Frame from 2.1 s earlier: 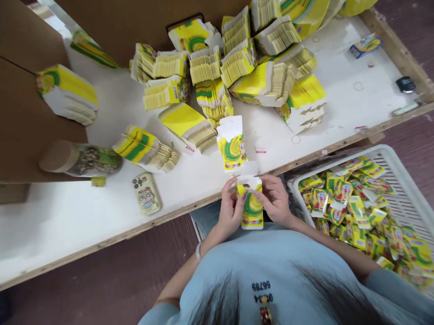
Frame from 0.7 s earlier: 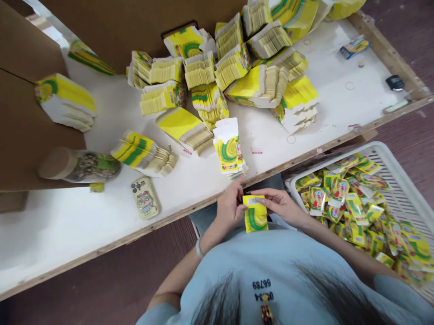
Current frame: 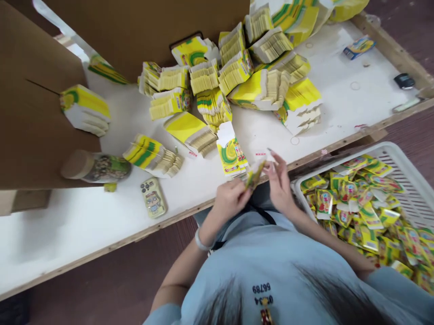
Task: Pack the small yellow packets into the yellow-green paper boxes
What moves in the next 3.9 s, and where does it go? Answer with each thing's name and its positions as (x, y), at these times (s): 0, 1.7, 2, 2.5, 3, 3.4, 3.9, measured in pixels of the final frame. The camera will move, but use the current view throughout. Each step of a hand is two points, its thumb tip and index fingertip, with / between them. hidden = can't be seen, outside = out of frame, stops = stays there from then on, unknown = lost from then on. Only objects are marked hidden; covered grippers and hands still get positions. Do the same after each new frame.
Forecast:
yellow-green paper box: (255, 175) (255, 213) (256, 212) (258, 212) (305, 202) hidden hidden
yellow-green paper box: (231, 152) (231, 152) (231, 152) (231, 152) (231, 152) (247, 168) (256, 183)
left hand: (248, 186)/(242, 196) (242, 208)/(241, 181) (247, 202)/(254, 188) (248, 201)/(253, 186) (235, 166)/(222, 161) (242, 181)/(234, 193) (255, 199)/(259, 194)
right hand: (271, 166)/(269, 156) (260, 205)/(256, 191) (258, 211)/(253, 195) (259, 213)/(249, 193) (302, 191)/(294, 187) (287, 174)/(288, 155) (256, 183)/(254, 172)

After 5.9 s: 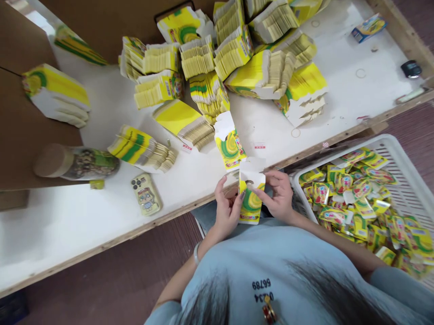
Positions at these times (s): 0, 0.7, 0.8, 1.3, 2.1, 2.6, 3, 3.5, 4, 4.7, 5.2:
yellow-green paper box: (251, 197) (253, 214) (252, 212) (252, 212) hidden hidden hidden hidden hidden hidden hidden
yellow-green paper box: (230, 143) (230, 143) (230, 143) (230, 143) (249, 168) (250, 175) (248, 177) (248, 192) (254, 207) (255, 213) hidden
left hand: (242, 195)/(227, 174) (240, 199)/(247, 185) (243, 198)/(250, 186) (242, 198)/(244, 180) (243, 180)/(238, 191) (257, 198)/(243, 155) (251, 191)/(249, 164) (243, 196)/(224, 170) (244, 199)/(242, 179) (244, 198)/(251, 184) (229, 154)/(220, 163)
right hand: (253, 190)/(257, 178) (257, 215)/(249, 199) (255, 209)/(246, 194) (252, 204)/(240, 194) (259, 156)/(256, 145) (252, 169)/(239, 163) (256, 166)/(245, 166) (251, 187)/(259, 169) (261, 191)/(256, 184) (259, 210)/(247, 192) (352, 168)/(352, 167)

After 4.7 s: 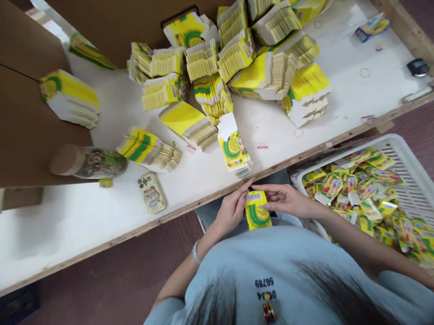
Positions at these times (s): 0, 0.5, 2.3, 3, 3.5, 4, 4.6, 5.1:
yellow-green paper box: (233, 144) (230, 148) (250, 210) (260, 226) (262, 202) (257, 191) hidden hidden
left hand: (246, 196)/(254, 183) (232, 153)/(223, 162) (241, 200)/(232, 177) (239, 195)/(250, 185) (245, 184)/(248, 174) (243, 178)/(241, 166) (234, 147)/(221, 159) (240, 172)/(235, 179)
right hand: (261, 207)/(249, 190) (356, 167)/(356, 166) (255, 189)/(262, 175) (260, 214)/(253, 196) (256, 198)/(247, 180) (252, 179)/(240, 174) (315, 152)/(320, 139) (246, 142)/(240, 142)

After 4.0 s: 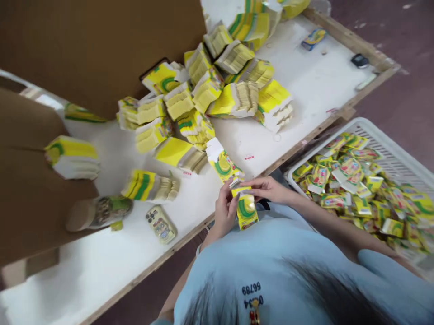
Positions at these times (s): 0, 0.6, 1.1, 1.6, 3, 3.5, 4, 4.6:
yellow-green paper box: (222, 162) (217, 162) (225, 172) (243, 171) (201, 202) (203, 204) (221, 190) (234, 190)
left hand: (236, 195)/(234, 183) (224, 168)/(215, 181) (232, 190)/(230, 197) (252, 186)/(237, 159) (207, 210)/(189, 206) (210, 205)/(195, 201) (224, 193)/(214, 176) (226, 199)/(216, 183)
right hand: (244, 194)/(234, 191) (291, 157)/(292, 144) (230, 166)/(227, 165) (244, 164)/(229, 166) (252, 167)/(250, 159) (251, 167)/(249, 159) (222, 179)/(216, 170) (230, 186)/(229, 173)

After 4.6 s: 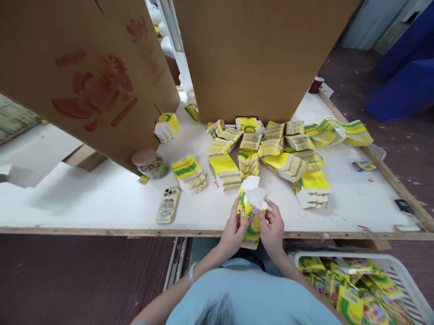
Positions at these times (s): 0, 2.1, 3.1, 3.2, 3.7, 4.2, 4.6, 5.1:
yellow-green paper box: (246, 194) (248, 202) (259, 230) (259, 227) (257, 225) (258, 226) (254, 228) (252, 228)
left hand: (249, 218)/(245, 203) (244, 206)/(238, 215) (256, 259)/(257, 208) (255, 256)/(257, 208) (254, 253)/(256, 209) (260, 247)/(262, 210) (261, 239)/(265, 222) (259, 230)/(260, 225)
right hand: (257, 211)/(260, 203) (321, 236)/(324, 233) unknown

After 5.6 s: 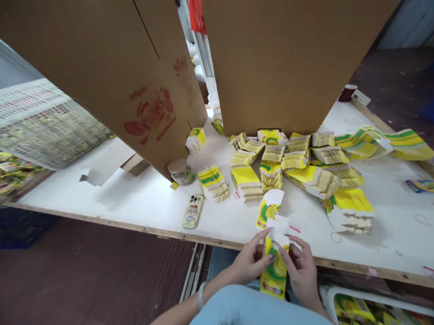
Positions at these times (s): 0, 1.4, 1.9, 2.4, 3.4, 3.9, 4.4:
yellow-green paper box: (275, 265) (279, 271) outside hidden hidden hidden hidden
yellow-green paper box: (269, 209) (269, 209) (269, 209) (270, 213) (288, 238) (293, 242) (289, 241)
left hand: (275, 258)/(272, 232) (276, 253)/(279, 244) (267, 207)/(259, 196) (263, 223)/(258, 226) (284, 257)/(276, 260) (289, 265)/(288, 231) (289, 268)/(288, 226)
right hand: (282, 249)/(287, 238) (286, 260)/(275, 243) outside (326, 248)/(328, 239) (294, 225)/(287, 224) (296, 233)/(295, 229) (287, 235)/(285, 224)

